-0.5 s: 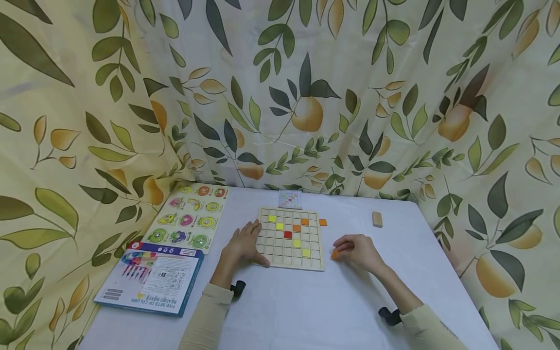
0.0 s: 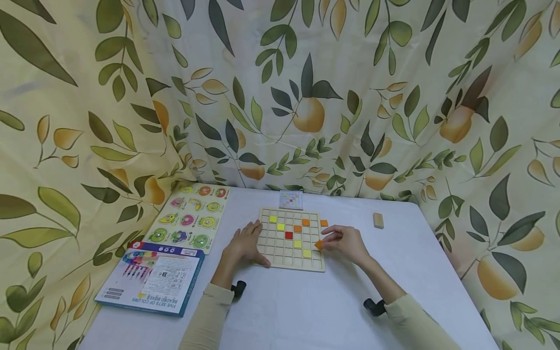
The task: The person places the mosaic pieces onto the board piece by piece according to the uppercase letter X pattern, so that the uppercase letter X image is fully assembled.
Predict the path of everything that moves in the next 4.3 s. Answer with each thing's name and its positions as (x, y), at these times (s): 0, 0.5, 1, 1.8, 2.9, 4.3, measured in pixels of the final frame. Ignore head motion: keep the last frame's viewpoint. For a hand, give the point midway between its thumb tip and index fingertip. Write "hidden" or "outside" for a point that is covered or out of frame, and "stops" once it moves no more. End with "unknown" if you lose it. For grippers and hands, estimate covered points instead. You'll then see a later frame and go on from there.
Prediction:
orange square mosaic tile: (318, 245) (298, 242) (285, 242) (279, 242) stops
right hand: (332, 240) (310, 235) (296, 234) (289, 235) (319, 218) (334, 221)

